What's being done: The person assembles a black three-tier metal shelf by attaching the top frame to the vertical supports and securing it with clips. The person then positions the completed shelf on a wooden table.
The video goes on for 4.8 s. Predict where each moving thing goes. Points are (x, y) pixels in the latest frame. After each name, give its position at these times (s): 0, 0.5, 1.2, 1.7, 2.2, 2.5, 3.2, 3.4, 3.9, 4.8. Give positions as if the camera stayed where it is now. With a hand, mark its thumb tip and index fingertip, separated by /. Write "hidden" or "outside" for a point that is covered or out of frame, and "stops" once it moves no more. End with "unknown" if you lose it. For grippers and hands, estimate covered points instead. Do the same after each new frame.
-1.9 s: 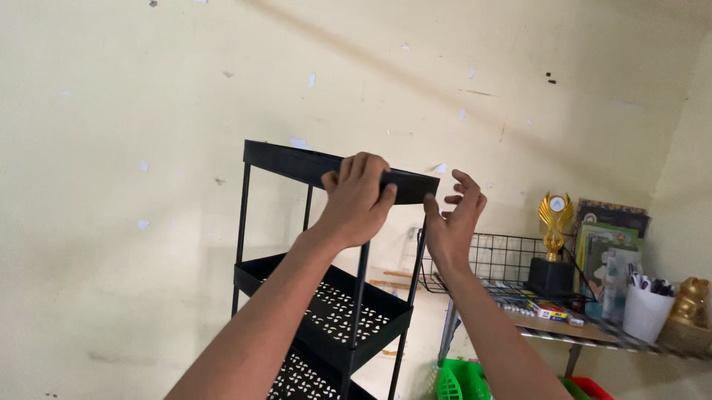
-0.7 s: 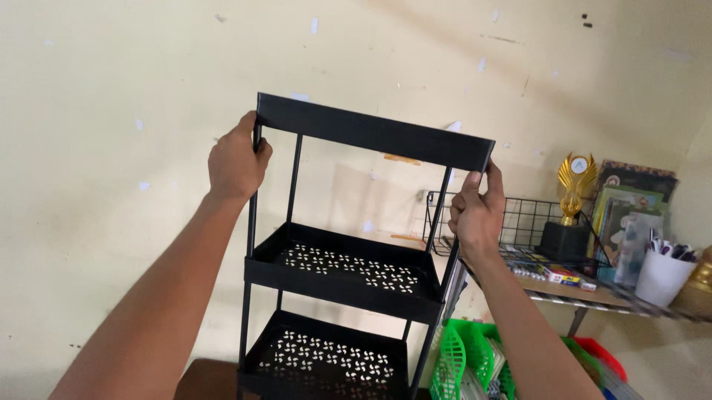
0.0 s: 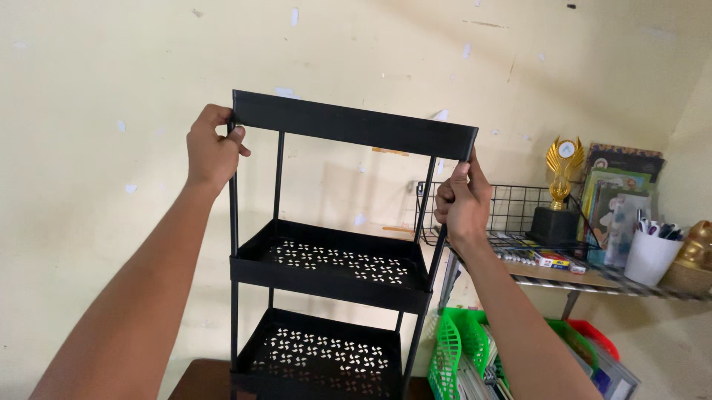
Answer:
black tiered shelf rack: (334, 267) (336, 269) (356, 289) (354, 294) (355, 274) (360, 265) (360, 272) (355, 271) (338, 277) (345, 262)
left hand: (238, 130)/(235, 122) (431, 171)/(432, 113) (439, 169)/(472, 126) (450, 182)/(456, 130) (456, 168)/(457, 124) (457, 169)/(469, 123) (404, 121)/(358, 148) (405, 113)/(364, 168) (402, 121)/(346, 165) (385, 110)/(349, 146)
right hand: (466, 158)/(462, 139) (480, 162)/(476, 138) (456, 191)/(466, 155) (465, 161)/(459, 125) (464, 162)/(460, 126) (472, 161)/(474, 132) (448, 122)/(398, 174) (439, 118)/(396, 176) (428, 124)/(383, 122) (417, 125)/(358, 168)

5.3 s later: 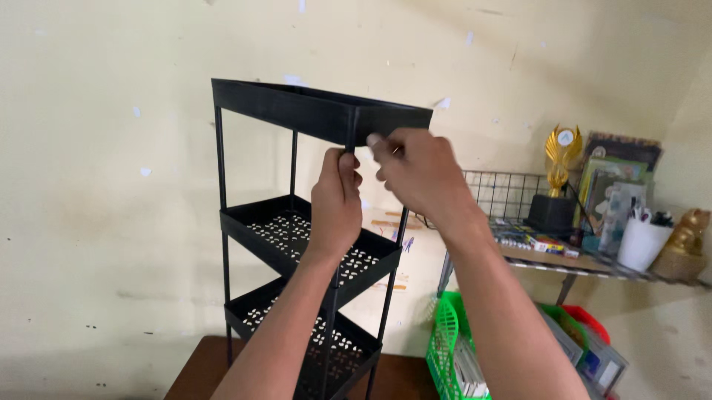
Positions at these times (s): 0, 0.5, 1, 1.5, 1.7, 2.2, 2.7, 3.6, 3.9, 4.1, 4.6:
black tiered shelf rack: (311, 244) (301, 241) (320, 215) (312, 241) (309, 244) (308, 253) (311, 245) (299, 237) (310, 242) (303, 250) (301, 247)
left hand: (348, 153)/(357, 161) (343, 166)/(356, 171) (359, 210)/(362, 218) (352, 227)/(356, 239) (349, 180)/(351, 178) (346, 145)/(362, 193) (358, 149)/(330, 128) (246, 130)/(216, 100) (297, 173)/(292, 153) (267, 157)/(267, 147) (218, 139)/(217, 122)
right hand: (377, 143)/(384, 161) (356, 114)/(347, 98) (382, 68)/(377, 46) (353, 108)/(344, 94) (371, 106)/(355, 69) (365, 101)/(358, 109) (406, 121)/(413, 78) (358, 188)/(347, 188) (293, 200)/(295, 190) (271, 228)/(267, 208) (424, 172)/(440, 160)

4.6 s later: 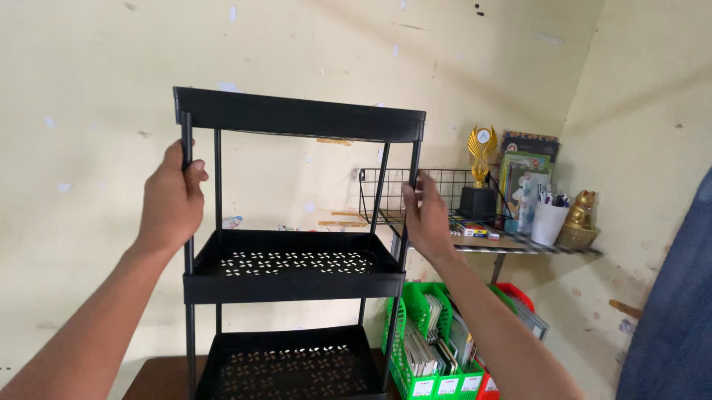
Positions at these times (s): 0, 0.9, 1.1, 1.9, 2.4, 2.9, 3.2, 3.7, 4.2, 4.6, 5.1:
black tiered shelf rack: (295, 267) (314, 281) (317, 273) (311, 258) (307, 262) (316, 239) (325, 230) (323, 236) (310, 231) (320, 217) (312, 226)
left hand: (196, 164)/(192, 146) (459, 122)/(449, 113) (460, 133)/(436, 134) (445, 130)/(428, 133) (444, 130)/(425, 132) (434, 127)/(418, 133) (446, 124)/(431, 129) (398, 132)/(390, 131) (393, 129)/(382, 130) (400, 120)/(389, 126) (395, 115)/(383, 120)
right hand: (404, 184)/(414, 172) (439, 188)/(427, 181) (442, 166)/(419, 180) (441, 171)/(424, 182) (417, 206)/(406, 224) (424, 201)/(411, 230) (441, 198)/(432, 230) (384, 202)/(374, 207) (380, 163)/(368, 195) (390, 161)/(390, 191) (370, 194)/(364, 202)

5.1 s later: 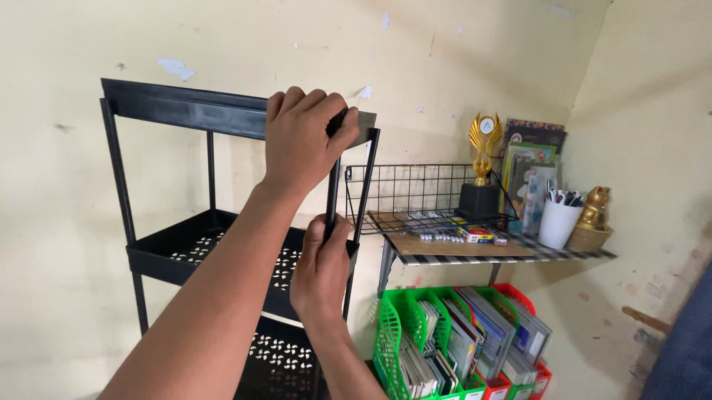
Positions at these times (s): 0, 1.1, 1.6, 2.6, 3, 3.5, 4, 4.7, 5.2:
black tiered shelf rack: (243, 261) (253, 267) (235, 294) (224, 312) (249, 319) (237, 288) (246, 284) (222, 285) (212, 306)
left hand: (354, 114)/(339, 120) (356, 123)/(342, 132) (324, 137)/(304, 139) (68, 84)/(99, 101) (172, 174)/(134, 127) (198, 273)/(181, 236) (131, 254)/(137, 217) (159, 303)/(76, 253) (223, 396)/(175, 292)
right hand: (321, 218)/(318, 225) (339, 197)/(328, 200) (317, 184)/(304, 234) (336, 228)/(302, 220) (328, 263)/(320, 251) (262, 304)/(283, 257) (336, 263)/(344, 237) (336, 276)/(348, 266) (230, 338)/(251, 316)

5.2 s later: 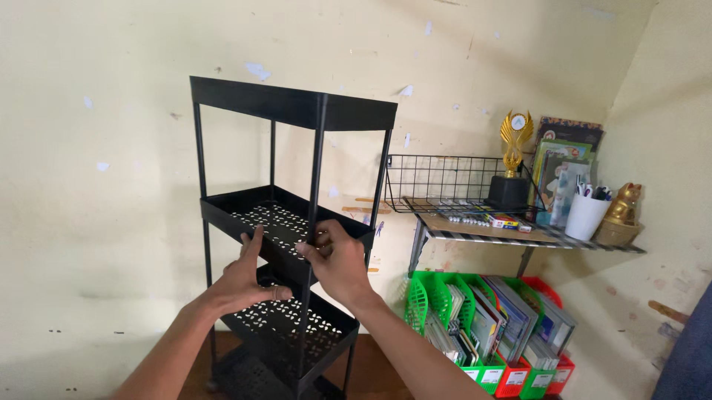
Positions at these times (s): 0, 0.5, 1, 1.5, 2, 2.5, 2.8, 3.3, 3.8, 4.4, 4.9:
left hand: (291, 295)/(257, 226) (270, 263)/(259, 235) (230, 204)/(214, 176) (350, 110)/(339, 101) (351, 94)/(341, 99) (348, 84)/(339, 97) (344, 83)/(337, 96) (346, 83)/(340, 96) (364, 92)/(354, 97) (379, 124)/(354, 88) (357, 103)/(354, 90)
right hand: (301, 247)/(314, 237) (333, 214)/(332, 200) (352, 155)/(364, 142) (357, 128)/(359, 119) (357, 131)/(355, 130) (354, 127)/(341, 129) (351, 125)/(340, 127) (347, 128)/(340, 136) (361, 127)/(351, 134) (360, 148)/(356, 131) (358, 133)/(360, 130)

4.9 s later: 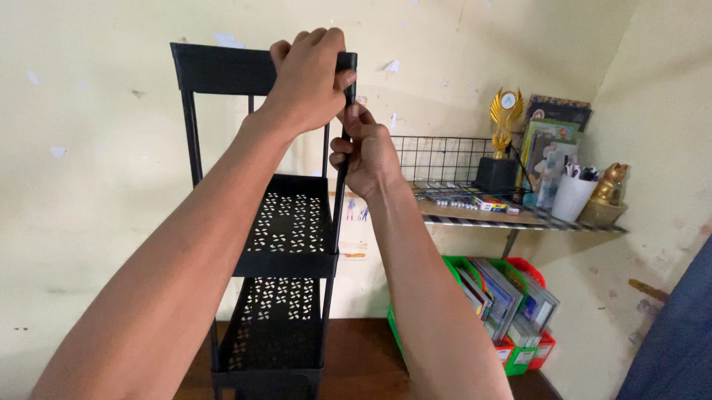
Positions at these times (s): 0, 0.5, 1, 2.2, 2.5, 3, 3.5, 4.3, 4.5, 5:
black tiered shelf rack: (278, 228) (277, 227) (280, 230) (278, 222) (278, 218) (262, 210) (255, 205) stops
left hand: (345, 76)/(341, 61) (346, 76)/(334, 51) (362, 101)/(342, 60) (355, 74)/(355, 69) (353, 76)/(354, 72) (346, 68)/(343, 56) (337, 63)/(330, 62) (345, 71)/(332, 68) (349, 80)/(328, 68) (340, 80)/(327, 68)
right hand: (347, 111)/(348, 108) (351, 107)/(366, 88) (354, 124)/(345, 81) (355, 107)/(329, 128) (365, 107)/(349, 134) (343, 130)/(323, 146) (335, 129)/(322, 148) (327, 161)/(314, 180) (331, 155)/(319, 187) (342, 169)/(322, 190)

